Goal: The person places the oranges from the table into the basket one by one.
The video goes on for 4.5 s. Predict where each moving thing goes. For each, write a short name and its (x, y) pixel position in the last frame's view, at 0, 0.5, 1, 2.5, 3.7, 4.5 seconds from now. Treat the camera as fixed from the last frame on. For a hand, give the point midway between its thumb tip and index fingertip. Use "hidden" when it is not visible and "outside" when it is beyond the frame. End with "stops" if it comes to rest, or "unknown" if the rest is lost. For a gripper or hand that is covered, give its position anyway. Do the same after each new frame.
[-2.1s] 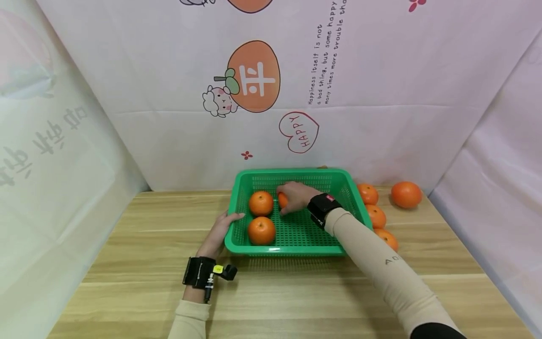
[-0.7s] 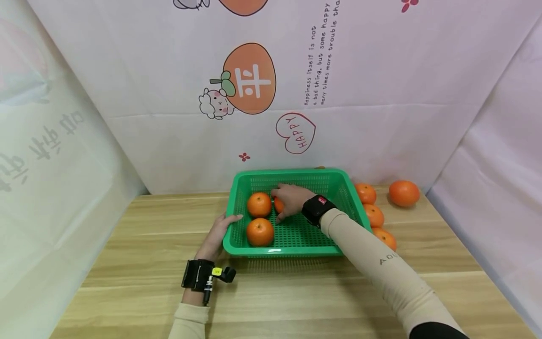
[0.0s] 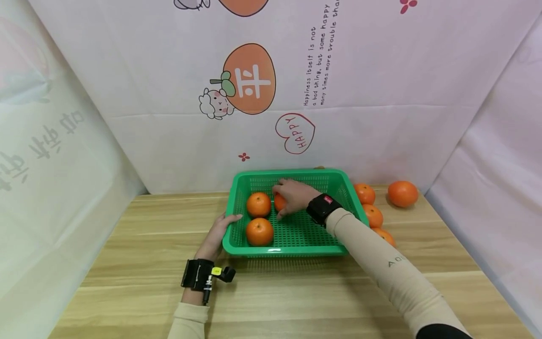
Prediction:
right hand: (280, 207) (282, 205) (283, 202) (307, 197) (344, 204) (376, 228)

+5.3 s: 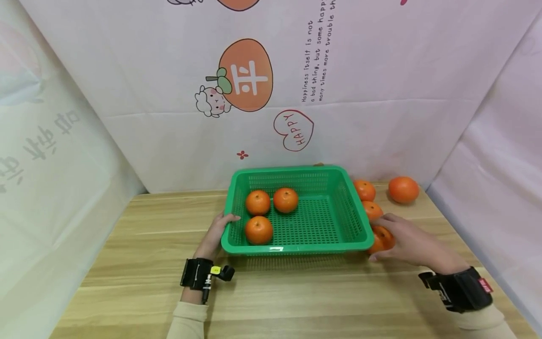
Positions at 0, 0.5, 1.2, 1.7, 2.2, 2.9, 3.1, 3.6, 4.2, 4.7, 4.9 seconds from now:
orange: (380, 241) (377, 241) (372, 243) (371, 242) (371, 243) (372, 243) (374, 243) (378, 242) (391, 235) (397, 231) (397, 229)
right hand: (372, 242) (371, 246) (362, 247) (361, 248) (366, 248) (365, 248) (366, 247) (372, 245) (384, 240) (389, 236) (387, 233)

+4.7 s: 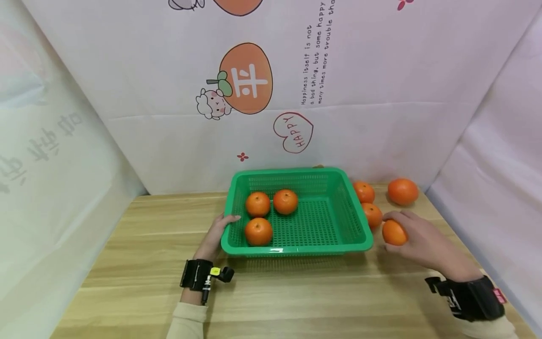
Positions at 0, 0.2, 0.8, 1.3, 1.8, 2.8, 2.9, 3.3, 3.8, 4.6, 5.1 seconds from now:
orange: (395, 232) (396, 229) (384, 219) (369, 212) (355, 207) (332, 198) (330, 197) (322, 196) (312, 199) (299, 212) (290, 221)
right hand: (388, 237) (386, 234) (374, 222) (360, 215) (346, 210) (324, 202) (322, 202) (314, 201) (304, 204) (294, 221) (287, 232)

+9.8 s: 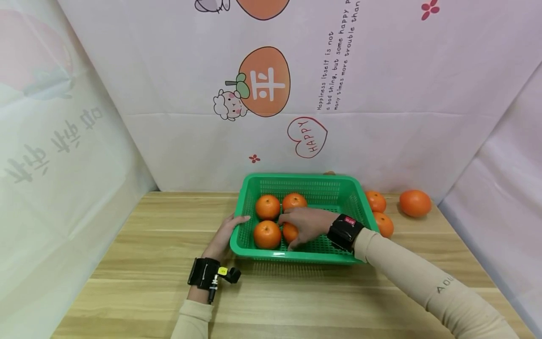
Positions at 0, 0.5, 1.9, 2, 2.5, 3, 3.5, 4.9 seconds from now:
right hand: (288, 240) (288, 237) (311, 215) (314, 213) (329, 201) (347, 193) (368, 184) (417, 181)

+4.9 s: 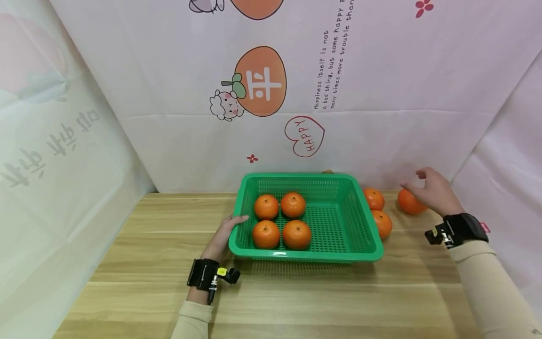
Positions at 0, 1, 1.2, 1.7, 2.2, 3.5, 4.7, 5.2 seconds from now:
orange: (412, 201) (411, 200) (409, 198) (402, 199) (401, 198) (406, 193) (381, 178) (367, 176)
right hand: (415, 178) (419, 189) (410, 193) (401, 198) (396, 200) (400, 194) (374, 177) (357, 177)

